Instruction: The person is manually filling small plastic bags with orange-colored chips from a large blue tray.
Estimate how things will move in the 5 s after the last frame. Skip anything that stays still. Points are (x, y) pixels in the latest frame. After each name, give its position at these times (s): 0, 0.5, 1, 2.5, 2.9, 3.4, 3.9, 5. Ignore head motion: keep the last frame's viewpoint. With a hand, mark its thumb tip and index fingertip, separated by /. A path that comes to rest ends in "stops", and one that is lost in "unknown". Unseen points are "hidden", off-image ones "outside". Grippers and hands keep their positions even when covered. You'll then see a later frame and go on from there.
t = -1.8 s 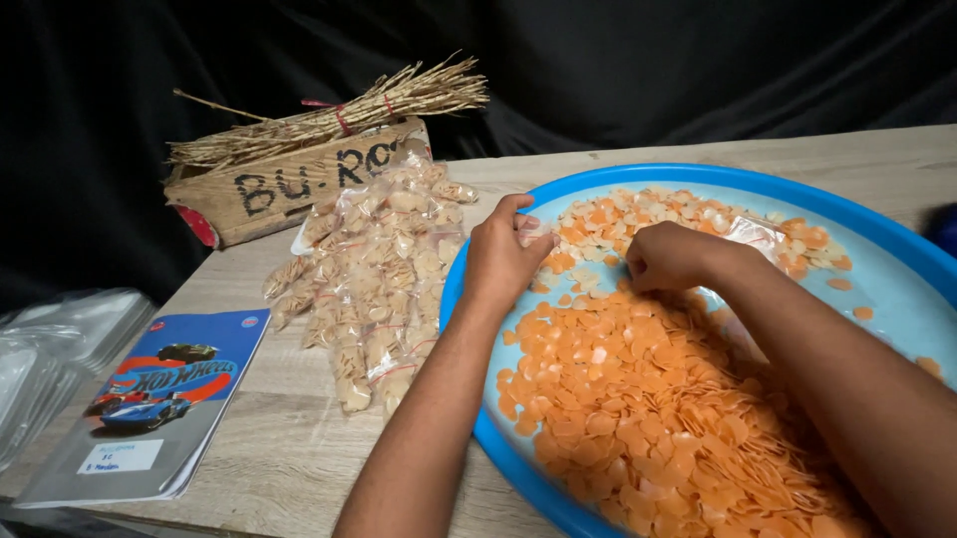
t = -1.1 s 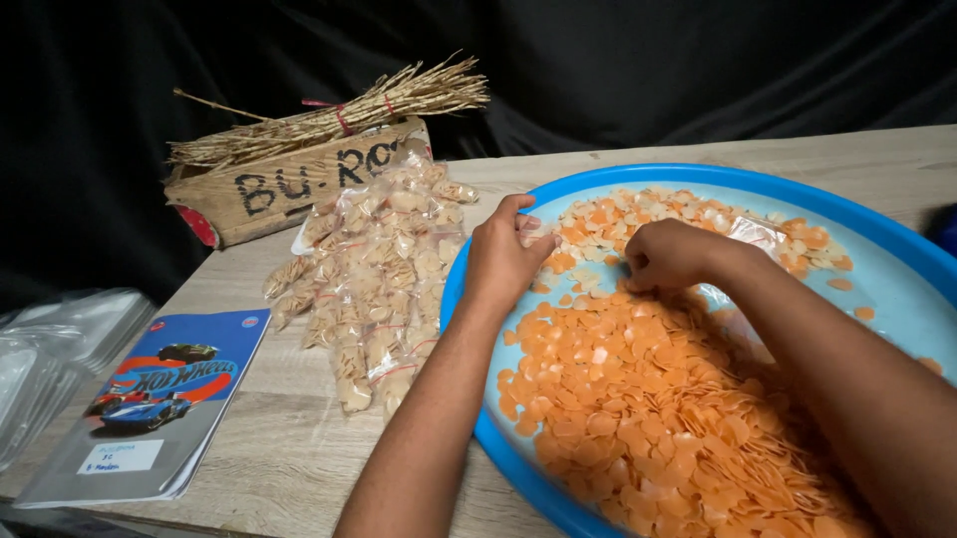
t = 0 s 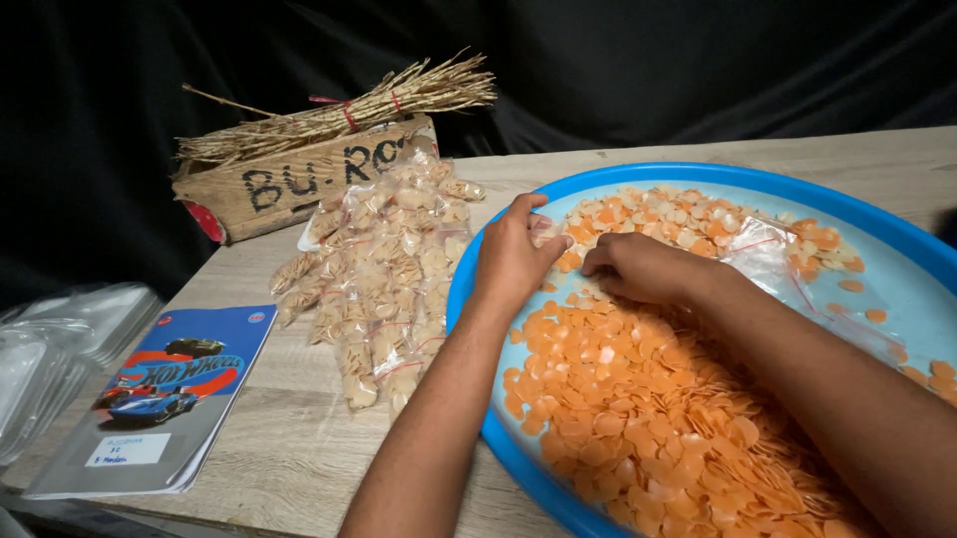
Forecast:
small clear plastic bag of chips: (549, 244) (550, 243) (550, 243) (578, 261) (576, 264) (572, 266) (566, 262) (556, 249)
left hand: (564, 244)/(543, 201) (565, 245)/(546, 202) (568, 246)/(546, 202) (603, 270)/(587, 207) (598, 270)/(579, 206) (585, 261)/(563, 205) (584, 260)/(560, 204) (575, 247)/(548, 201)
right hand: (604, 285)/(593, 277) (599, 284)/(597, 280) (604, 284)/(605, 284) (589, 230)/(581, 222) (603, 239)/(582, 238) (608, 247)/(607, 252) (641, 266)/(646, 264) (594, 279)/(595, 282)

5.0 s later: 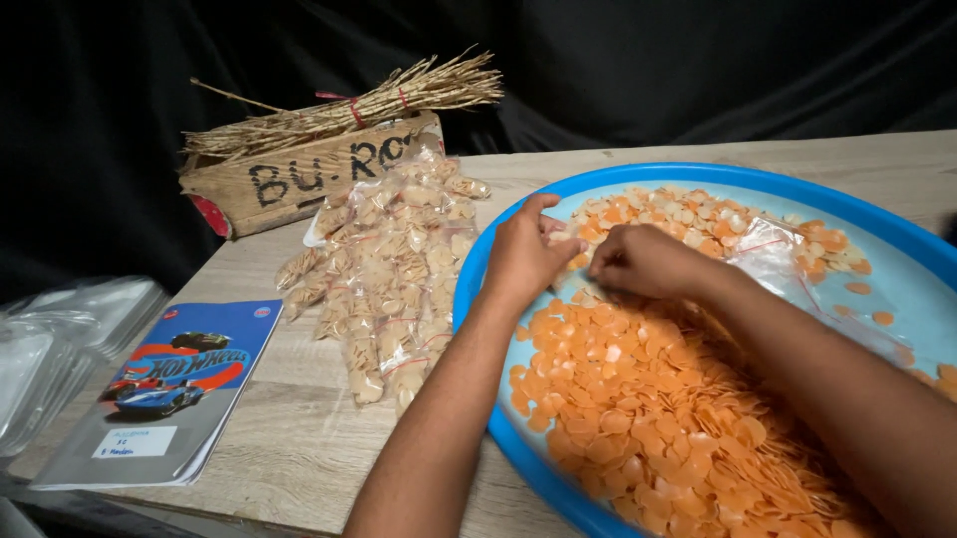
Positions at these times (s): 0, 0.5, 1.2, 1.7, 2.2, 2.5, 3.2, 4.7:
small clear plastic bag of chips: (562, 248) (560, 248) (563, 247) (578, 262) (581, 265) (547, 238) stops
left hand: (581, 246)/(555, 199) (578, 244)/(552, 201) (578, 246)/(554, 202) (600, 270)/(580, 208) (604, 274)/(595, 215) (567, 236)/(536, 197) (569, 239)/(542, 199) (573, 244)/(547, 200)
right hand: (599, 278)/(600, 282) (605, 280)/(610, 277) (597, 297)/(601, 298) (617, 226)/(603, 226) (596, 228)/(589, 220) (583, 280)/(579, 278) (581, 287)/(579, 289) (592, 284)/(591, 280)

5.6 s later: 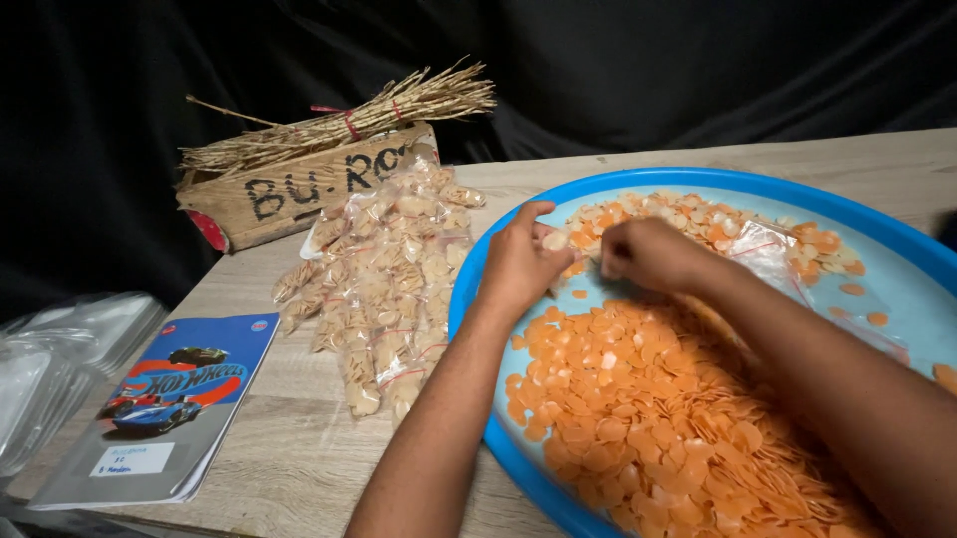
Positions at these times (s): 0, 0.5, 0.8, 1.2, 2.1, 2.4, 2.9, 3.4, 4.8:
small clear plastic bag of chips: (556, 256) (578, 263) (581, 260) (582, 263) (574, 266) (574, 266) (569, 268) (574, 272) (643, 297)
left hand: (570, 255)/(550, 207) (601, 282)/(590, 214) (599, 281)/(586, 212) (596, 282)/(585, 213) (582, 279)/(574, 223) (580, 278)/(571, 223) (582, 283)/(571, 223) (582, 276)/(570, 220) (637, 249)/(630, 251)
right hand: (606, 269)/(611, 273) (588, 239)/(584, 236) (604, 227)/(587, 229) (614, 247)/(588, 246) (598, 254)/(588, 258) (604, 246)/(584, 245) (603, 254)/(571, 245) (592, 257)/(586, 255) (656, 257)/(659, 265)

